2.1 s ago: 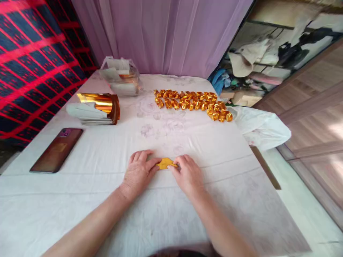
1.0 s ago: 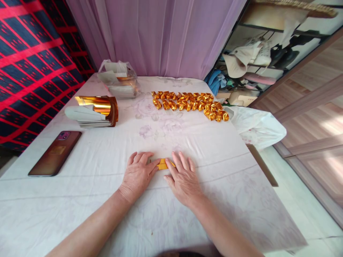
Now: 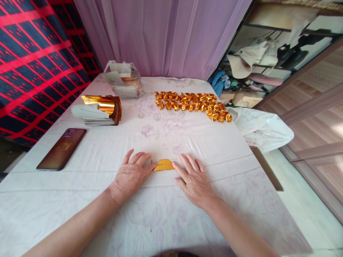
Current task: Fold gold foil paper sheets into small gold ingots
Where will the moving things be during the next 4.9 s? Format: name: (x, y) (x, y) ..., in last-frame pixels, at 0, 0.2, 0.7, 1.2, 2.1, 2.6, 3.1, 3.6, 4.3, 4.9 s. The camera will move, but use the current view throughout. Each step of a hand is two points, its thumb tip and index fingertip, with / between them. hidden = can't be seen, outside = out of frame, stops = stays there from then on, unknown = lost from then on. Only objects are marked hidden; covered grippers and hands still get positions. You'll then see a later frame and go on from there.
folded gold foil paper: (164, 166) (164, 165) (165, 165) (169, 166) (168, 166) (168, 166) (165, 156) (165, 151) stops
left hand: (149, 169)/(157, 164) (150, 169)/(156, 166) (158, 170)/(158, 165) (155, 167)/(159, 166) (155, 161)/(160, 159) (163, 177)/(163, 167) (157, 162)/(159, 158) (159, 159)/(161, 159) (161, 168)/(164, 162) (160, 170)/(165, 162)
right hand: (176, 177)/(172, 164) (176, 176)/(172, 163) (176, 177)/(173, 163) (179, 176)/(176, 162) (183, 164)/(174, 163) (183, 168)/(172, 164) (178, 165)/(171, 164) (171, 164)/(166, 165) (172, 161)/(169, 162) (170, 157)/(170, 158)

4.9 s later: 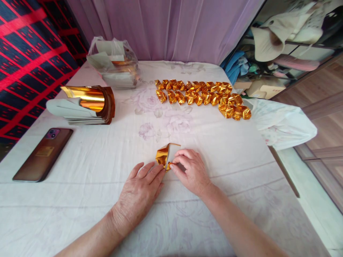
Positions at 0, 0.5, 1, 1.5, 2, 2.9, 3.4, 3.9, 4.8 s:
right hand: (172, 163)/(173, 165) (171, 163)/(173, 165) (171, 162)/(173, 164) (170, 162)/(173, 164) (171, 163)/(172, 162) (173, 162)/(172, 163) (170, 165)/(171, 162) (177, 161)/(172, 163) (192, 157)/(183, 151)

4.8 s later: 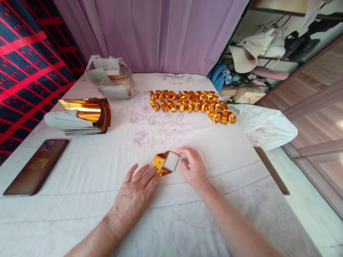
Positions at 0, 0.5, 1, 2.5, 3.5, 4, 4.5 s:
folded gold foil paper: (166, 163) (162, 158) (161, 160) (157, 162) stops
left hand: (156, 183)/(160, 178) (152, 178)/(156, 170) (154, 179)/(158, 171) (156, 181)/(157, 171) (155, 175)/(160, 165) (159, 183)/(164, 168) (160, 183)/(163, 169)
right hand: (185, 161)/(177, 155) (182, 161)/(174, 154) (175, 159)/(170, 156) (177, 171)/(165, 167) (167, 164)/(165, 166) (173, 163)/(168, 163) (172, 164)/(170, 165)

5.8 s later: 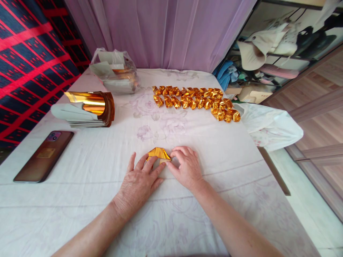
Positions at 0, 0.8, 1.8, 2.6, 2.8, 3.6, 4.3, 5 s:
left hand: (160, 176)/(164, 164) (159, 176)/(163, 166) (155, 179)/(161, 171) (156, 181)/(160, 173) (155, 180)/(159, 174) (143, 169)/(151, 157) (149, 166)/(152, 158) (154, 187)/(160, 173)
right hand: (167, 160)/(169, 157) (170, 160)/(170, 158) (168, 161)/(170, 158) (168, 161)/(169, 157) (171, 160)/(170, 157) (169, 161)/(164, 156) (166, 165)/(161, 155) (167, 165)/(164, 157)

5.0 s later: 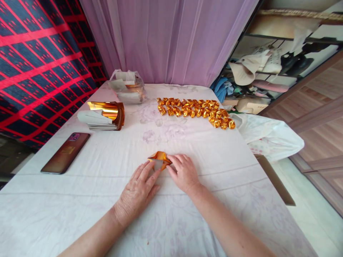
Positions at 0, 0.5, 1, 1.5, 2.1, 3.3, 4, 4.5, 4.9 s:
left hand: (157, 184)/(162, 171) (159, 186)/(163, 171) (159, 186)/(162, 171) (159, 185)/(160, 171) (159, 185)/(160, 172) (141, 166)/(143, 152) (152, 172)/(154, 171) stops
right hand: (169, 165)/(166, 158) (170, 168)/(165, 165) (165, 165)/(162, 166) (161, 166)/(163, 166) (164, 165)/(163, 165) (165, 168)/(161, 163) (174, 165)/(169, 167) (161, 170)/(163, 172) (170, 172)/(167, 172)

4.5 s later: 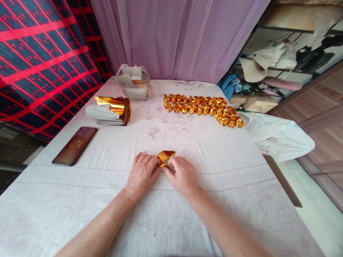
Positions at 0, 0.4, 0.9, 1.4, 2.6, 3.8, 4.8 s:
right hand: (166, 166)/(169, 168) (176, 168)/(173, 168) (178, 164)/(168, 159) (171, 166)/(165, 164) (176, 165)/(168, 160) (173, 168)/(169, 168) (172, 165)/(173, 167)

